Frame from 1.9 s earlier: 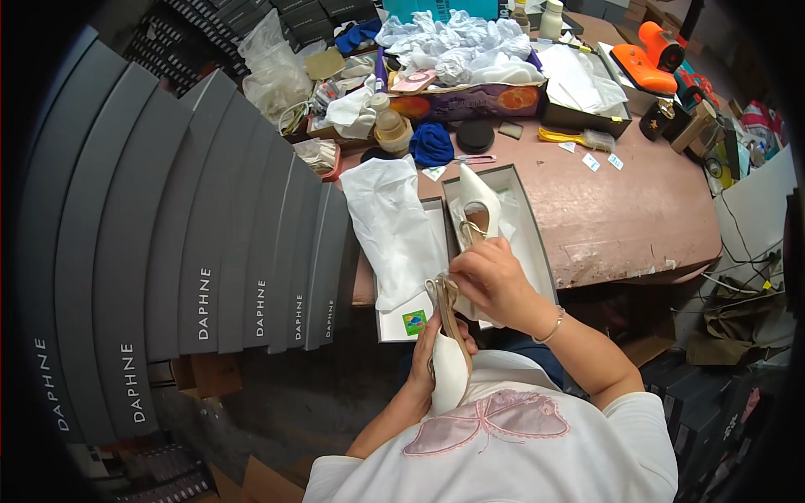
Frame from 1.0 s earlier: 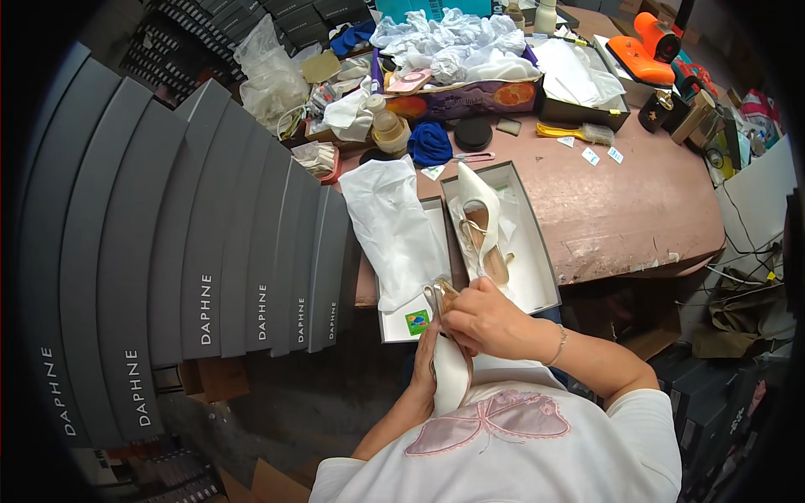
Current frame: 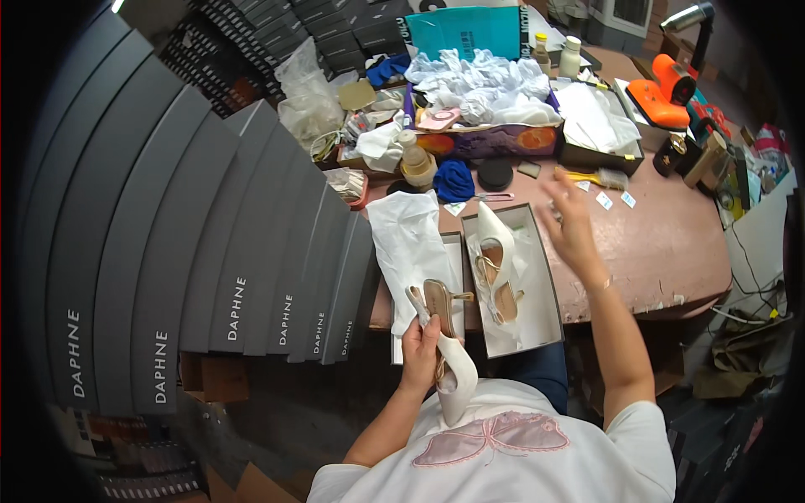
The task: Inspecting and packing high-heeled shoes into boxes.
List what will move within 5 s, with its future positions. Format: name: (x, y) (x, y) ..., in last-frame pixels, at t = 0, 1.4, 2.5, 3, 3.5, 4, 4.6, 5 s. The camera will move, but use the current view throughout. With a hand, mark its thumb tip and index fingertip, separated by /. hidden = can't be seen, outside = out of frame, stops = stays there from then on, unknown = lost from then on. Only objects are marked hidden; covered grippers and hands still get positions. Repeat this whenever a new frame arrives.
white slingback high-heeled shoe: (448, 350) (453, 365) (489, 349) (492, 250) (539, 263) (564, 272) (473, 329) (473, 343)
white dust bag: (410, 249) (410, 249) (410, 249) (410, 249) (410, 249) (437, 207) (420, 294) (419, 295)
left hand: (433, 318)/(446, 317) (440, 326)/(435, 305) (464, 373)/(475, 352) (457, 232)/(466, 223) (470, 240)/(466, 225) (426, 192)/(426, 186) (426, 347)/(410, 333) (424, 324)/(429, 304)
right hand: (537, 216)/(540, 188) (440, 321)/(434, 315) (508, 324)/(497, 281) (482, 294)/(482, 269) (543, 287)/(535, 271) (586, 283)/(550, 274) (487, 328)/(474, 316) (488, 333)/(470, 317)

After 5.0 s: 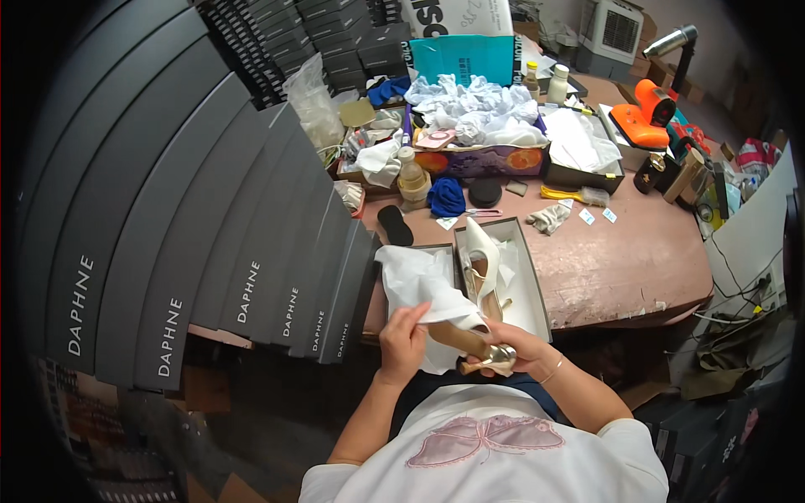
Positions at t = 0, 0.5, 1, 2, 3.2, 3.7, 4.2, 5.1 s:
white slingback high-heeled shoe: (468, 342) (481, 281) hidden hidden hidden hidden hidden hidden
white slingback high-heeled shoe: (482, 267) (482, 267) (483, 265) (565, 276) (530, 304) (488, 300) (494, 304) (468, 267)
white dust bag: (421, 289) (480, 291) (582, 262) stops
white dust bag: (506, 274) (506, 274) (506, 274) (507, 285) (496, 245) (484, 240) (488, 254) (491, 276)
left hand: (422, 323)/(428, 303) (524, 396)/(542, 380) (487, 303)/(481, 288) (500, 264)/(494, 246) (466, 326)/(460, 311) (484, 296)/(489, 286) (452, 309)/(449, 305) (516, 388)/(528, 379)
right hand: (482, 332)/(464, 319) (481, 293)/(463, 285) (550, 300)/(547, 291) (559, 319)/(558, 288) (524, 325)/(525, 294) (493, 341)/(487, 306) (500, 286)/(484, 292) (473, 267)/(461, 249)

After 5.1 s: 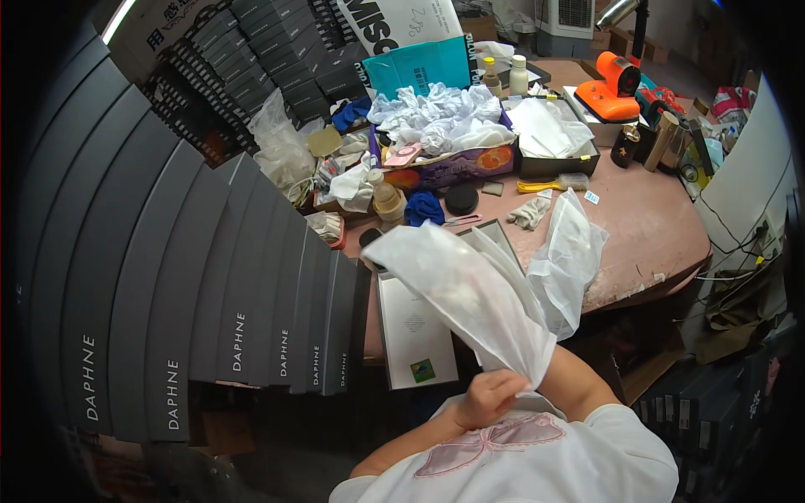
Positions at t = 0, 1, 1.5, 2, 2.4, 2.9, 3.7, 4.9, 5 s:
white dust bag: (566, 259) (566, 259) (578, 248) (596, 251) (544, 265) (528, 247) hidden hidden hidden
white dust bag: (463, 294) (507, 270) (518, 292) (509, 288) (509, 288) (509, 288) hidden hidden hidden
gray shoebox base: (493, 277) (493, 277) (493, 277) (493, 277) (493, 277) (493, 277) (493, 277) (648, 252) (647, 255)
gray shoebox lid: (416, 329) (416, 329) (416, 329) (416, 329) (416, 329) (416, 329) (469, 282) (664, 240) (663, 243)
left hand: (520, 391)/(529, 382) (455, 333)/(440, 309) (490, 291)/(509, 271) (511, 268)/(510, 273) (559, 275)/(561, 251) (505, 250)/(484, 239) (436, 348)/(449, 334) outside outside
right hand: (458, 279)/(445, 262) (486, 318)/(492, 270) (545, 296)/(547, 275) (611, 211)/(605, 213) (565, 381)/(546, 373) (541, 290)/(547, 263) (514, 286)/(512, 263) (643, 228)/(641, 199) (631, 218)/(628, 186)

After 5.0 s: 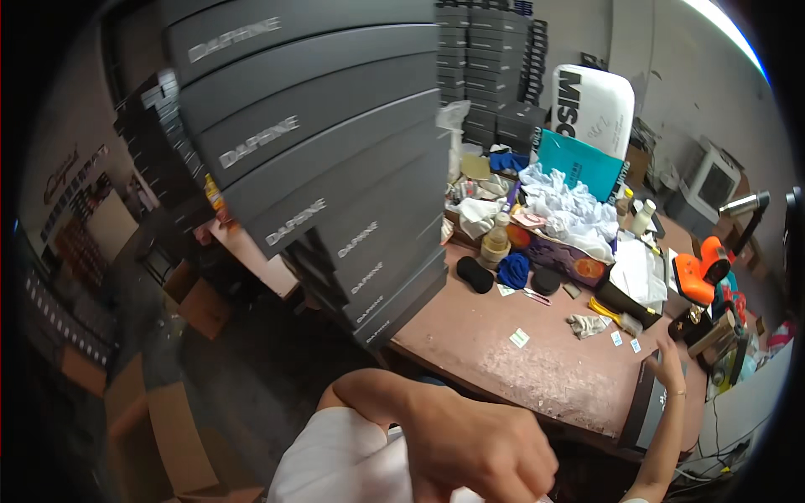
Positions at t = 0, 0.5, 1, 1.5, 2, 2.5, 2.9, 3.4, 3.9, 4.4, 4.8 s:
gray shoebox lid: hidden hidden hidden (522, 354) (516, 329) (460, 318) stops
white dust bag: hidden hidden hidden hidden (543, 355) (528, 354) (549, 375) (550, 368) (474, 325) (537, 351) (568, 370)
left hand: outside/(481, 499) outside (421, 365)/(460, 324) (480, 371)/(471, 362) (445, 339)/(447, 322) (526, 371)/(534, 349) (526, 369)/(526, 350) (508, 359)/(518, 356) (472, 323)/(473, 317) (504, 320)/(525, 324) (537, 320)/(557, 329)

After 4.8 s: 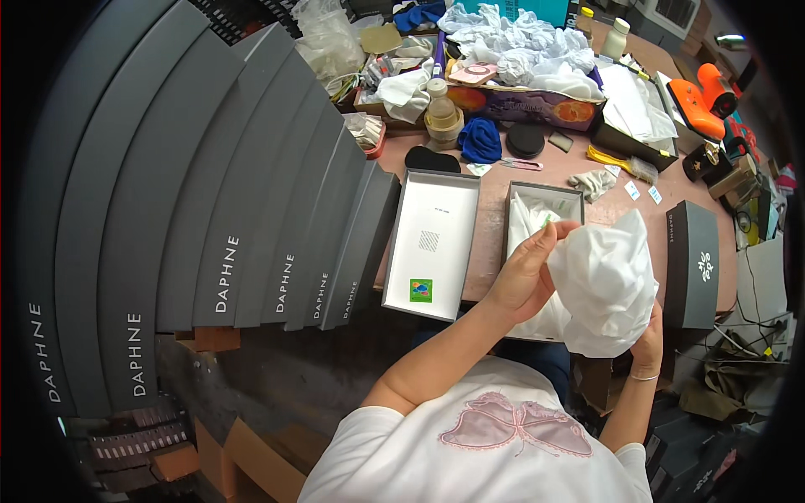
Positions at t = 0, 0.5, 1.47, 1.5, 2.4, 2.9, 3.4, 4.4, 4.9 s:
white slingback high-heeled shoe: hidden hidden (484, 331) (483, 332) (473, 330) (470, 344) (463, 336) (477, 348) (505, 324)
white dust bag: (604, 284) (522, 237) (440, 205) stops
white paper stuffing ball: hidden hidden (480, 328) (480, 329) (555, 232) (555, 232) (555, 232) (555, 232) (541, 222)
left hand: (548, 225)/(579, 230) (394, 159)/(429, 154) (481, 352)/(500, 340) (480, 353)/(500, 340) (440, 267)/(456, 256) (448, 280)/(464, 272) (439, 271)/(454, 268) (463, 279)/(477, 269) (493, 330)/(508, 326)
right hand: (625, 310)/(629, 280) (627, 297)/(630, 265) (488, 353)/(489, 325) (491, 351)/(491, 324) (445, 338)/(458, 313) (486, 366)/(471, 336) (432, 307)/(449, 301) (461, 356)/(467, 331) (545, 230)/(548, 210)

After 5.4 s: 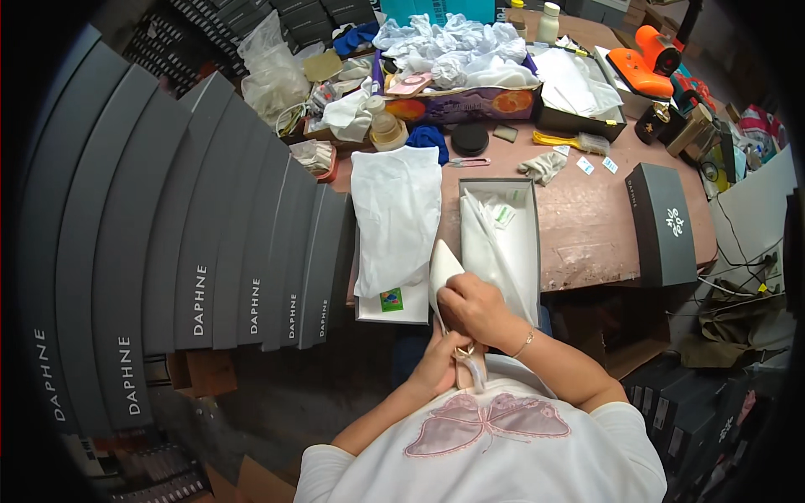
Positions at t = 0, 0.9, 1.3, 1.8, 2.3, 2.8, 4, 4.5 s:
white slingback high-heeled shoe: (455, 314) (419, 292) (424, 289) (406, 241) (395, 221) (388, 268) (389, 220) (384, 241)
white dust bag: (396, 219) (396, 219) (396, 219) (396, 219) (396, 219) (393, 220) (384, 254) (384, 254)
black oval sponge: hidden hidden hidden hidden hidden (383, 177) (412, 245) (410, 296)
left hand: (459, 335)/(457, 304) (410, 294)/(454, 275) (404, 287)/(451, 276) (395, 256)/(418, 250) (404, 244)/(389, 225) (405, 283)/(378, 270) (374, 234)/(408, 227) (386, 250)/(407, 248)
right hand: (447, 312)/(438, 292) (446, 350)/(438, 333) (446, 353)/(443, 340) (488, 184)/(490, 175) (419, 130)/(420, 122) (412, 232)/(407, 225) (432, 267)/(418, 231) (431, 317)/(414, 295)

